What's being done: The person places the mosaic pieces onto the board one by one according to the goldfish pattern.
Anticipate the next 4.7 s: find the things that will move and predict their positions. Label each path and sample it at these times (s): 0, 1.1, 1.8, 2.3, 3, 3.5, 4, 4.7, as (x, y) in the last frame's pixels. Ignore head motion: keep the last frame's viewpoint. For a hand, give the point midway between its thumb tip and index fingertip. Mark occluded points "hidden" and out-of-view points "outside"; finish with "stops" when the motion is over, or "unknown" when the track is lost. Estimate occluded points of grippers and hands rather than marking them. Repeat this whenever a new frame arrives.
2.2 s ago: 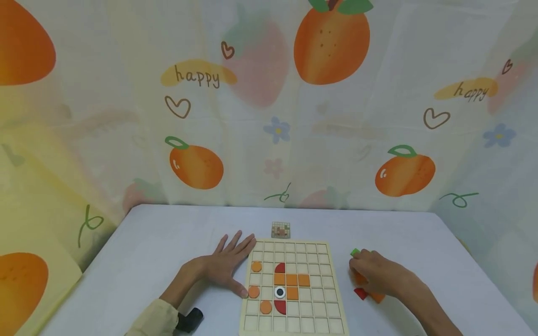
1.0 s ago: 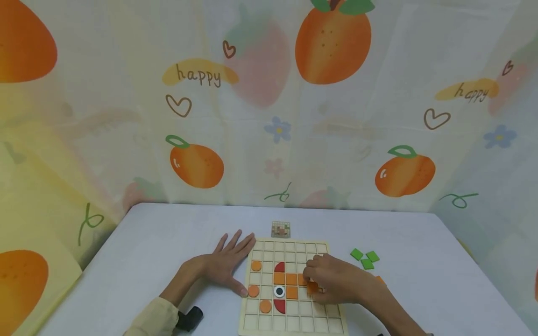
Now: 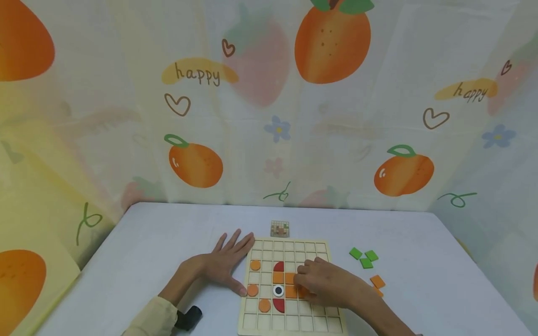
orange square tile: (377, 281) hidden (376, 281) (380, 283) (378, 279) (358, 278) (334, 280) (301, 296)
right hand: (296, 292) (337, 274) (369, 285) (369, 286) (368, 284) (350, 283) (327, 283) (295, 299)

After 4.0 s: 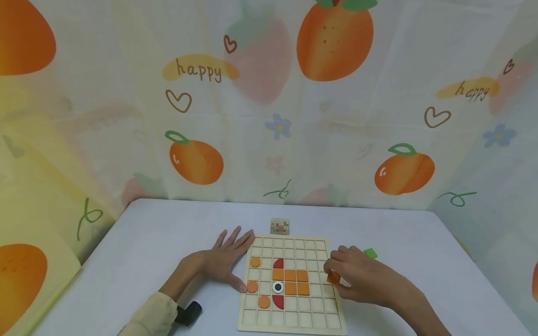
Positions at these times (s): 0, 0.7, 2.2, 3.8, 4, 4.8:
orange square tile: (334, 277) (301, 293) (290, 305) stops
right hand: (326, 280) (295, 295) (286, 305) (368, 297) unknown

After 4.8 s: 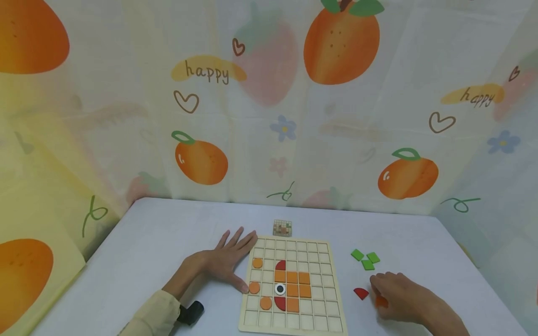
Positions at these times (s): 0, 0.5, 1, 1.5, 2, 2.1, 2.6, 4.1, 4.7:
orange square tile: (382, 301) (362, 295) (333, 298) (309, 305) stops
right hand: (369, 302) (355, 299) (325, 301) (302, 304) (300, 305) (300, 306) (302, 303) (352, 299) (353, 303)

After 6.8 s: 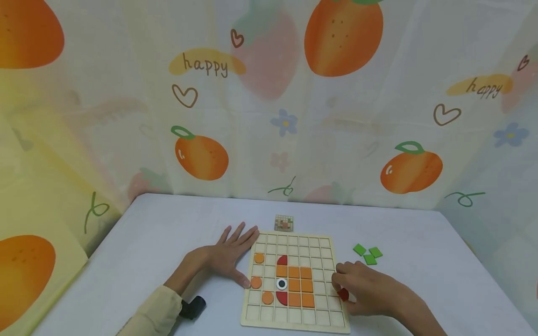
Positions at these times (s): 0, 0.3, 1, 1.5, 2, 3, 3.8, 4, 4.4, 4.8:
red quarter-circle tile: (344, 294) (326, 297) (319, 300) stops
green square tile: (360, 249) (360, 249) (360, 249) (360, 249) (360, 249) (360, 249) (351, 243) (351, 243) (342, 237) (323, 245)
right hand: (335, 298) (320, 301) (315, 301) (315, 300) (313, 290) (345, 239) (344, 245) (346, 245) (335, 241) (317, 247)

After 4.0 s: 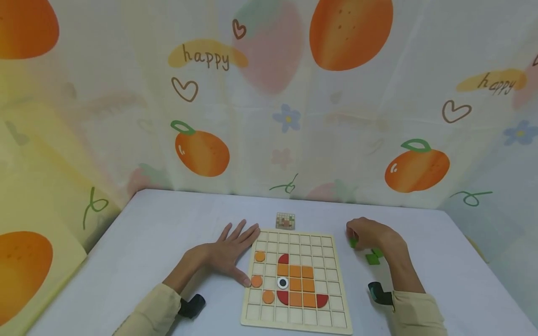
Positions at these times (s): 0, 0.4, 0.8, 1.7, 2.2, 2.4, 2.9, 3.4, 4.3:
green square tile: (354, 243) (345, 237) (325, 245) (317, 250) stops
right hand: (349, 245) (337, 241) (319, 246) (310, 251) (310, 251) (309, 248) (323, 235) (346, 233) (369, 246)

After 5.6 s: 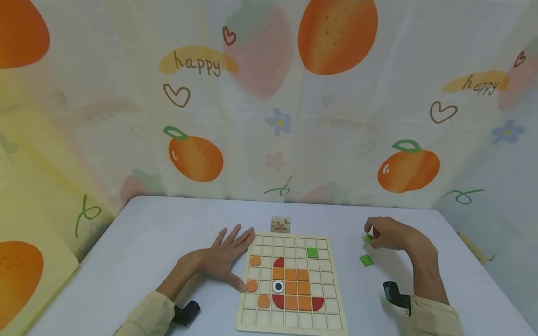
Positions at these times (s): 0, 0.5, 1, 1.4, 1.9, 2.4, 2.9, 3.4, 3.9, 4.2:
green square tile: (368, 239) (359, 234) (346, 237) (326, 250) (314, 262) stops
right hand: (362, 239) (353, 238) (340, 240) (321, 252) (310, 263) (308, 265) (308, 264) (316, 258) (339, 250) (352, 251)

